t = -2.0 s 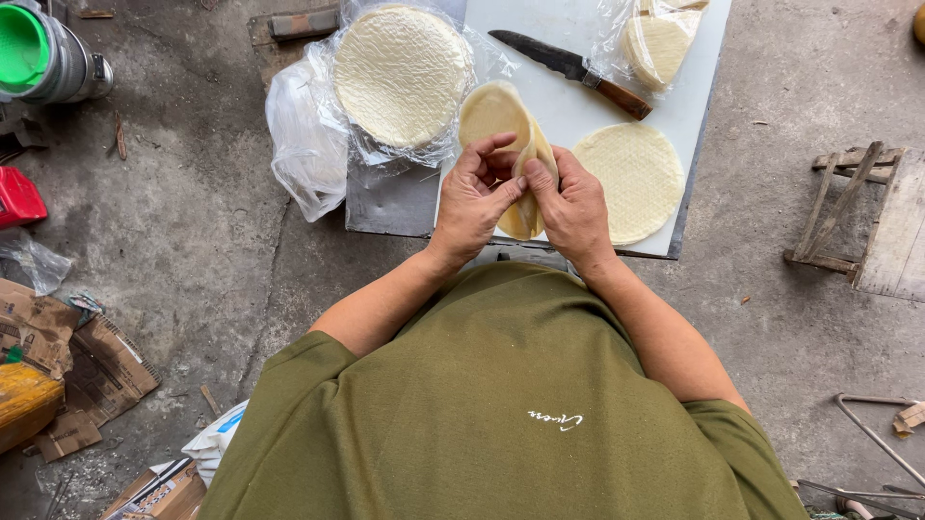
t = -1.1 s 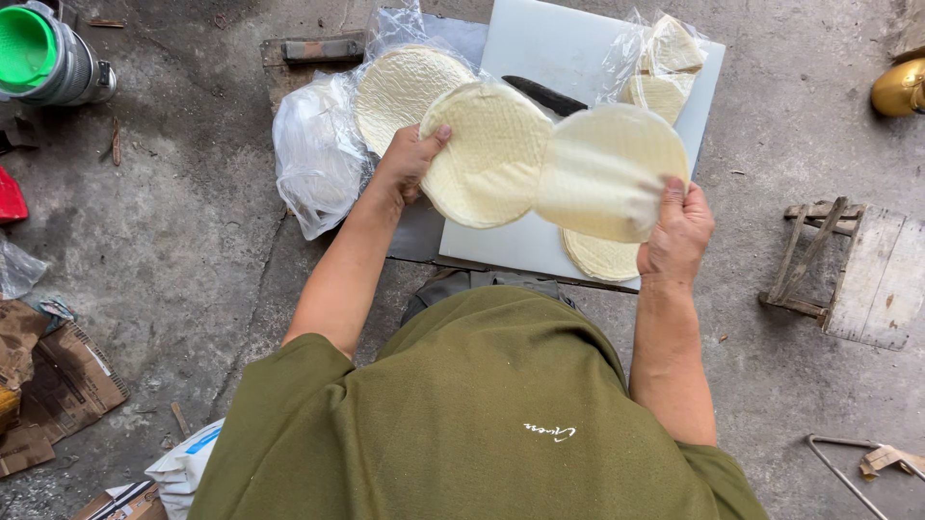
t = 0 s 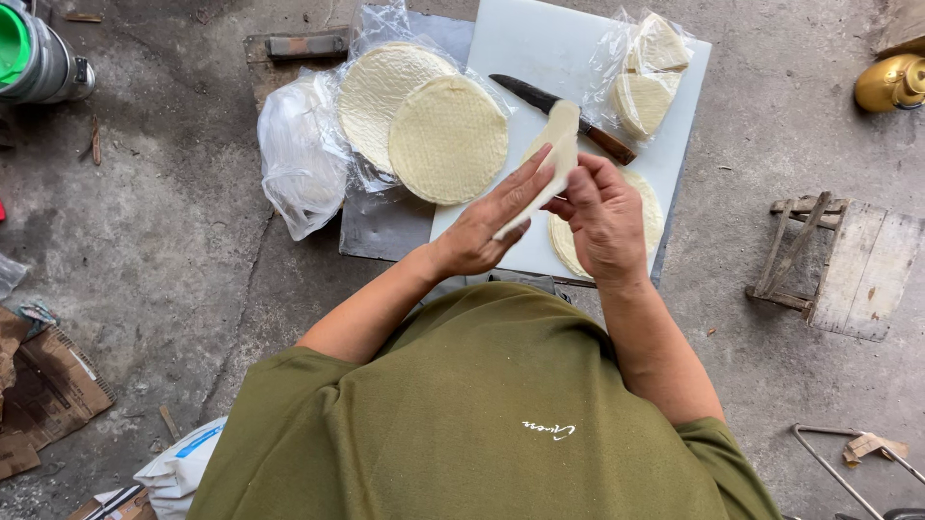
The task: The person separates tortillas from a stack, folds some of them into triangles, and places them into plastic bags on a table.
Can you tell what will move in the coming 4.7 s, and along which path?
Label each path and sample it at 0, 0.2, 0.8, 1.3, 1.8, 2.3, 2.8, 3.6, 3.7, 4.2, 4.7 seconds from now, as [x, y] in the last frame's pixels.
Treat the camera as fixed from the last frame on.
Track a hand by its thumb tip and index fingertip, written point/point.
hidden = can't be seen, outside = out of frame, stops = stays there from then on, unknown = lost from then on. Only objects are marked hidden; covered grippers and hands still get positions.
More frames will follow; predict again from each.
thin round tortilla: [546, 170] [534, 196] [510, 195] [505, 168] [514, 178] [490, 171] [499, 155] [531, 173] [523, 182] [533, 201] [512, 200]
left hand: [533, 225]/[554, 168] [516, 236]/[541, 169] [498, 179]/[510, 175] [504, 193]/[513, 187] [503, 184]/[509, 182] [498, 179]/[506, 182] [514, 214]/[520, 177] [518, 202]/[522, 197] [505, 189]/[513, 189] [505, 187]/[510, 179] [478, 150]/[489, 153]
right hand: [582, 177]/[565, 160] [556, 184]/[551, 171] [520, 201]/[520, 191] [525, 199]/[526, 191] [522, 208]/[528, 199] [527, 202]/[532, 195] [528, 193]/[532, 184] [530, 204]/[534, 204] [535, 200]/[534, 195] [537, 182]/[542, 181] [603, 186]/[584, 172]

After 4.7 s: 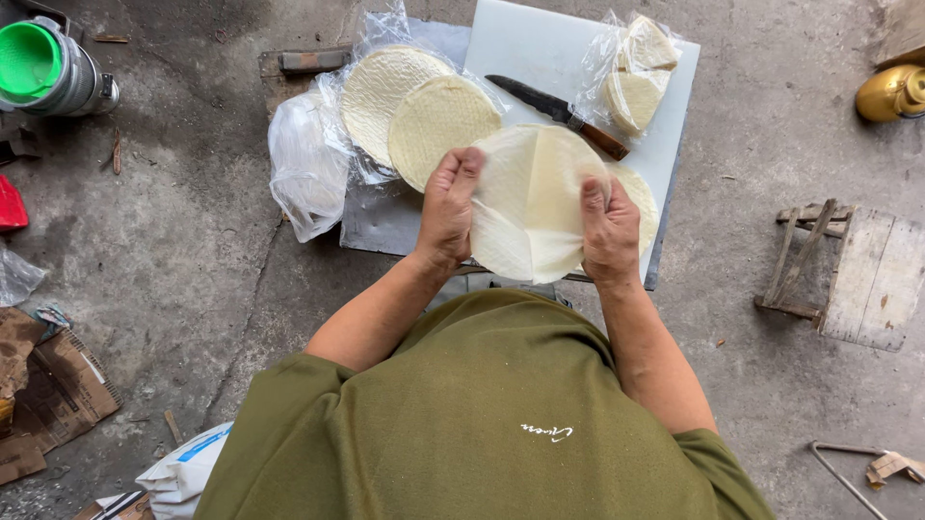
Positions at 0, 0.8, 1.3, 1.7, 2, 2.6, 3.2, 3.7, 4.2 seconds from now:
thin round tortilla: [506, 202] [390, 172] [424, 157] [429, 180] [470, 170] [593, 208] [587, 198] [583, 198] [578, 203]
thin round tortilla: [567, 199] [658, 243] [599, 190] [592, 202] [591, 198] hidden hidden hidden hidden
left hand: [472, 154]/[483, 158] [350, 121]/[355, 125] [358, 128]/[365, 130] [386, 135]/[391, 135] [430, 140]/[436, 140] [567, 161]/[570, 168] [535, 197]/[524, 154] [533, 201]/[524, 162] [536, 208]/[535, 180]
right hand: [593, 186]/[575, 174] [713, 219]/[697, 211] [552, 209]/[561, 195] [534, 230]/[547, 207] [554, 227]/[579, 190] [604, 214]/[597, 201] [601, 218]/[639, 188] [602, 223]/[635, 198] [609, 205]/[633, 171]

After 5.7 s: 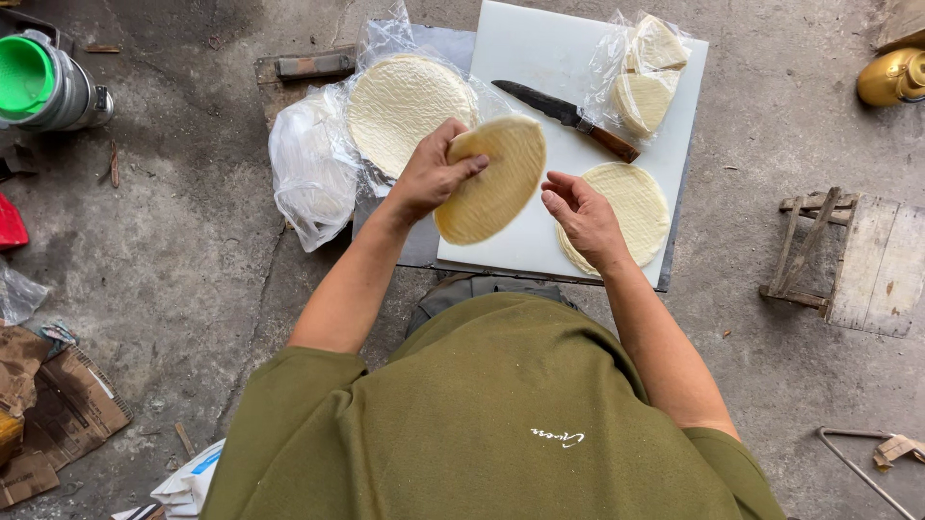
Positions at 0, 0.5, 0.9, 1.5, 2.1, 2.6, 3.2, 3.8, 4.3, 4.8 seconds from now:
small stack of tortillas: [491, 179] [490, 203] [520, 193] [508, 163] [502, 175] [507, 190] [518, 181] [536, 176] [532, 210] [540, 210]
left hand: [487, 161]/[474, 155] [468, 181]/[466, 163] [469, 161]/[437, 138] [488, 185]/[501, 186] [506, 208]/[517, 200] [500, 197]/[511, 203] [515, 207]/[513, 201] [531, 222]/[525, 219] [521, 182]/[512, 195] [518, 201]/[506, 216]
right hand: [545, 196]/[547, 179] [552, 202]/[548, 179] [545, 208]/[539, 196] [506, 229]/[517, 192] [518, 207]/[521, 191] [514, 216]/[519, 202] [525, 204]/[535, 201] [541, 191]/[546, 187] [558, 190]/[566, 194] [567, 184]/[563, 182]

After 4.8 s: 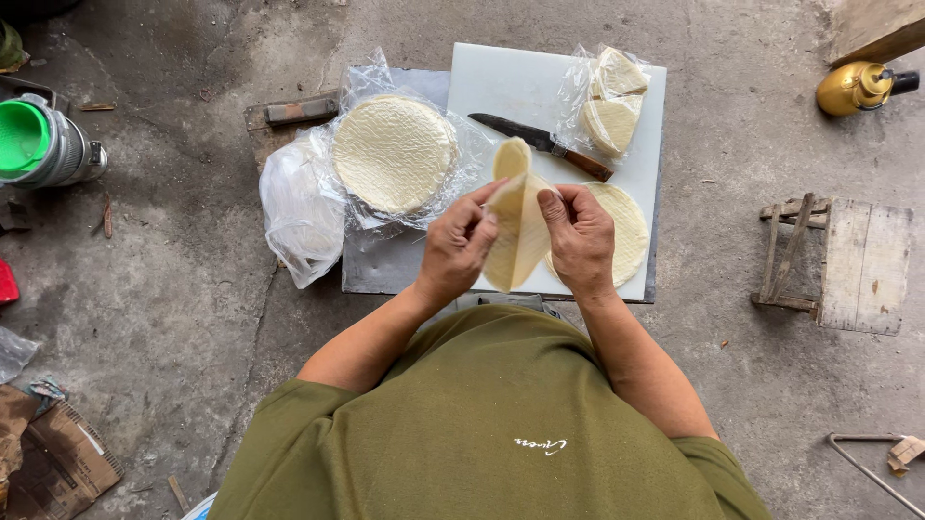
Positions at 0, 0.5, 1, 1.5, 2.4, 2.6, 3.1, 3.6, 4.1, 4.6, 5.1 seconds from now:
small stack of tortillas: [512, 217] [505, 220] [511, 226] [477, 208] [399, 200] [393, 209] [405, 208] [410, 211] [415, 208] [417, 211] [411, 223]
thin round tortilla: hidden [537, 221] [554, 213] [568, 207] [602, 220] [600, 220] [602, 209] [572, 221] [573, 221] [573, 220] [565, 227]
left hand: [496, 216]/[487, 231] [485, 183]/[488, 187] [507, 215]/[499, 189] [426, 181]/[440, 183] [356, 169]/[368, 168] [363, 169]/[375, 169] [374, 172]/[385, 174] [379, 178]/[388, 180] [382, 176]/[392, 178] [384, 178]/[396, 182] [383, 182]/[396, 186]
right hand: [539, 196]/[536, 196] [551, 204]/[553, 202] [516, 206]/[527, 194] [618, 178]/[609, 184] [556, 242]/[562, 232] [556, 239]/[561, 233] [579, 216]/[581, 214] [608, 212]/[611, 208] [615, 215]/[618, 211] [593, 203]/[615, 182] [588, 179]/[595, 167]

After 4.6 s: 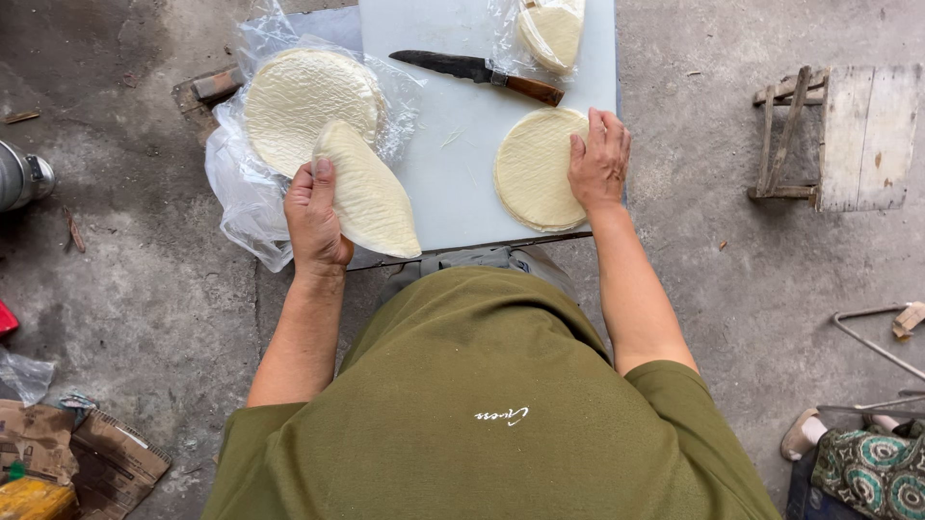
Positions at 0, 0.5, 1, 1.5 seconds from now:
small stack of tortillas: [367, 192] [365, 205] stops
right hand: [572, 141]/[594, 112] [563, 114]/[569, 98] [564, 97]/[582, 69] [568, 100]/[580, 74]

